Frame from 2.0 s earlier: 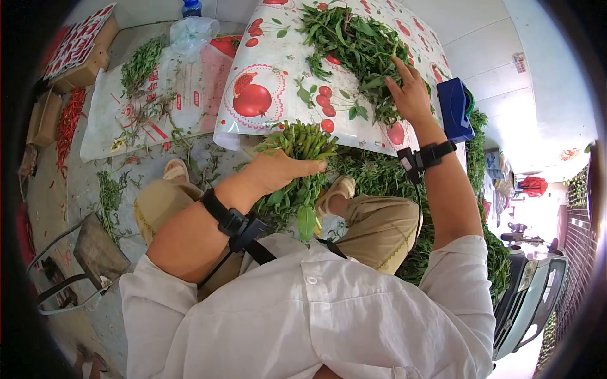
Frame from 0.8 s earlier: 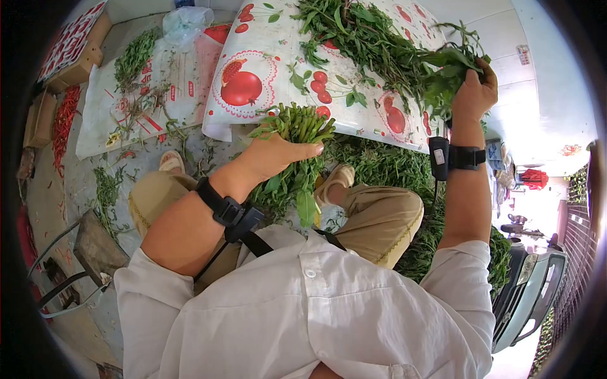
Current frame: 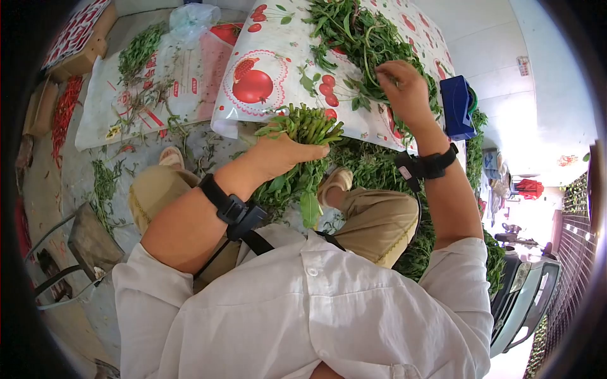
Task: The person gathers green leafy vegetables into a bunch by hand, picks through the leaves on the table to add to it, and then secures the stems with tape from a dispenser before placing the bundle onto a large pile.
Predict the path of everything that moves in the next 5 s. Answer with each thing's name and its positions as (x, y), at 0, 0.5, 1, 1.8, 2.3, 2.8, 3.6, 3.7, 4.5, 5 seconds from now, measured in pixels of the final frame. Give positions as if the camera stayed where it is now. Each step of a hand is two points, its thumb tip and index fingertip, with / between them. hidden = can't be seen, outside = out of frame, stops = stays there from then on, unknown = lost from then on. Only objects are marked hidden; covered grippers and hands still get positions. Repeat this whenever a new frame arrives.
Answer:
bunch of leafy greens: (299, 163) (291, 160) (289, 156) (281, 159) (284, 157) (284, 165) (291, 170) (290, 170) (289, 170) (293, 164)
leafy sprig with pale stem: (372, 62) (379, 61) (367, 67) (317, 142) (320, 157) (335, 167) (329, 166) (327, 166) (330, 172) hidden
left hand: (329, 150)/(328, 139) (322, 147)/(322, 135) (310, 129)/(315, 125) (296, 125)/(309, 121) (295, 125)/(306, 123) (305, 141)/(313, 133) (309, 144)/(319, 132) (309, 144)/(319, 131) (319, 150)/(323, 136) (323, 148)/(322, 142)
right hand: (382, 77)/(380, 69) (389, 65)/(391, 52) (380, 107)/(382, 90) (344, 163)/(331, 148) (345, 183)/(342, 165) (363, 167)/(357, 144) (321, 129)/(319, 121) (320, 131)/(319, 121) (317, 136)/(320, 127) (388, 65)/(391, 58)

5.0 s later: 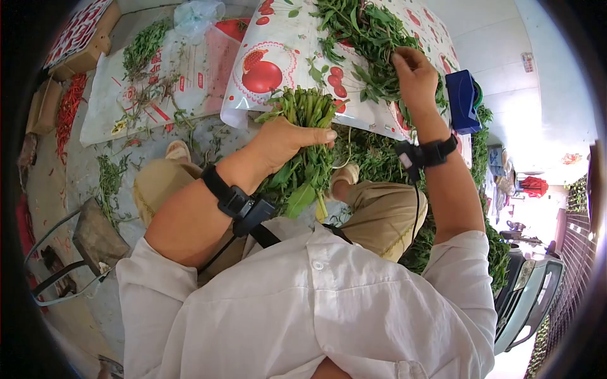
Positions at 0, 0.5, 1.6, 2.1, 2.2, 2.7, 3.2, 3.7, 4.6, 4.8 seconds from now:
leafy green sprig: hidden (381, 51) (409, 64) (414, 70) (416, 72) (431, 64) (417, 84) (428, 128) (334, 150) (331, 149)
right hand: (395, 57)/(398, 51) (387, 39)/(390, 38) (457, 55)/(446, 45) (461, 61)/(451, 49) (460, 62)/(452, 50) (481, 67)/(476, 54) (461, 70)/(453, 58) (451, 84)/(437, 69) (328, 122)/(330, 115) (327, 126)/(329, 121)

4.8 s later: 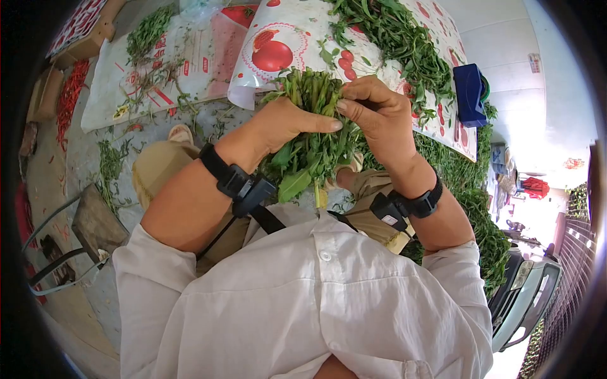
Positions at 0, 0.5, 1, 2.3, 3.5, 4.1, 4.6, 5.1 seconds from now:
leafy green sprig: hidden hidden (416, 63) (356, 116) (343, 124) hidden hidden hidden
left hand: (339, 123)/(342, 105) (342, 127)/(347, 107) (344, 123)/(346, 110) (337, 107)/(341, 95) (336, 121)/(340, 105) (342, 116)/(340, 105) (346, 122)/(342, 108) (344, 124)/(342, 110)
right hand: (340, 104)/(342, 99) (344, 107)/(344, 99) (420, 52)/(422, 46) (361, 110)/(351, 104) (341, 107)/(342, 105) (429, 68)/(426, 61) (439, 87)/(431, 71) (445, 86)/(442, 77)

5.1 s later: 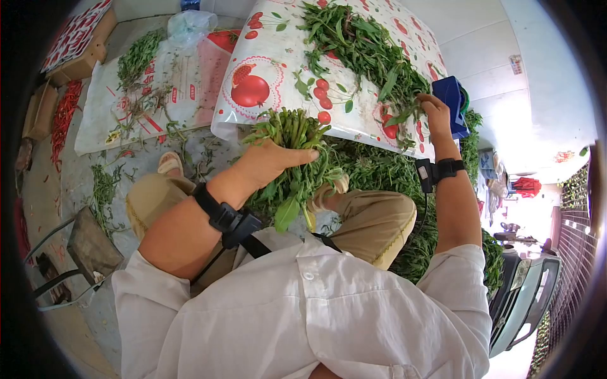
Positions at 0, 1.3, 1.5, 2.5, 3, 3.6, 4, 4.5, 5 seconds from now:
bunch of leafy greens: (290, 169) (288, 168) (288, 164) (284, 156) (296, 186) (366, 219) (412, 234) (427, 240) (423, 240)
long-stemmed green sprig: (408, 109) (438, 93) (427, 97) (317, 150) hidden hidden hidden hidden hidden
left hand: (316, 156)/(315, 142) (316, 152)/(317, 139) (307, 147)/(309, 136) (289, 131)/(303, 122) (323, 183)/(330, 166) (380, 226)/(386, 199) (402, 233)/(415, 213) (415, 253)/(420, 222) (405, 237)/(421, 218)
right hand: (422, 104)/(418, 95) (455, 92)/(452, 81) (441, 106)/(442, 87) (343, 181)/(337, 167) (330, 193)/(341, 145) (371, 204)/(376, 172) (422, 230)/(438, 205) (435, 237)/(453, 219) (435, 243)/(452, 225)

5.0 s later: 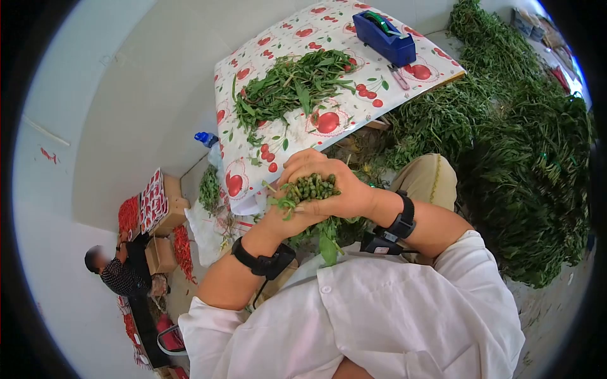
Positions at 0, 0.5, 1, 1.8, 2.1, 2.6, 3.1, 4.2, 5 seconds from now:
bunch of leafy greens: (318, 208) (281, 215) (275, 219) (309, 192) (323, 178) (351, 109) (363, 88) (394, 91) (384, 78)
strip of green tape: hidden hidden hidden hidden hidden (394, 43) (396, 38) (436, 57) (427, 74)
left hand: (327, 212)/(329, 186) (288, 207)/(282, 196) (277, 208)/(272, 202) (312, 180)/(309, 173) (334, 163)/(331, 155) (372, 93)/(373, 83) (389, 73)/(386, 72) (425, 79)/(419, 73) (423, 86)/(420, 60)
right hand: (301, 209)/(289, 187) (343, 145)/(341, 104) (394, 53)/(416, 35) (391, 63)/(412, 50) (394, 65)/(412, 43) (402, 67)/(401, 44) (410, 43)/(404, 38) (444, 53)/(439, 46) (432, 67)/(430, 63)

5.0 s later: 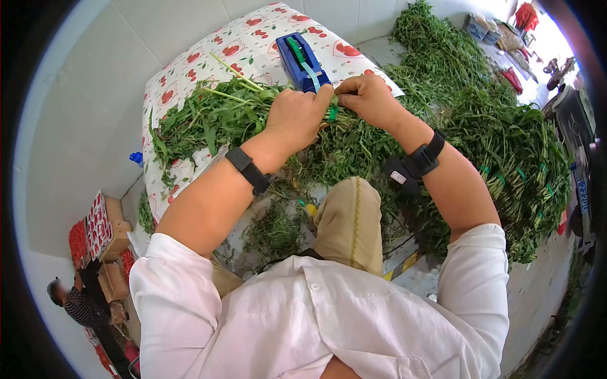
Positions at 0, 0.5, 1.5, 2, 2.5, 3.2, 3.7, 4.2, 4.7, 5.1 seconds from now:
bunch of leafy greens: (280, 118) (285, 115) (283, 118) (287, 122) (295, 131) (288, 133) (291, 143) (272, 168) (230, 192) (202, 225)
strip of green tape: (332, 108) (338, 114) (332, 112) (337, 130) (330, 121) (324, 126) (317, 128) (283, 140) (243, 158) (195, 198)
left hand: (327, 122)/(324, 93) (324, 123)/(333, 108) (323, 123)/(333, 114) (324, 134)/(330, 121) (321, 135)/(324, 119) (324, 139)/(320, 115) (317, 142)/(320, 118) (297, 165)/(303, 143) (246, 186)/(251, 158) (202, 215)/(200, 178)
right hand: (338, 99)/(338, 94) (338, 105)/(337, 105) (319, 83)/(323, 87) (319, 98)/(324, 101) (328, 91)/(330, 91) (329, 120)/(327, 114) (331, 137)/(323, 130) (315, 155)/(300, 148) (291, 200)/(274, 191) (219, 223)/(221, 159)

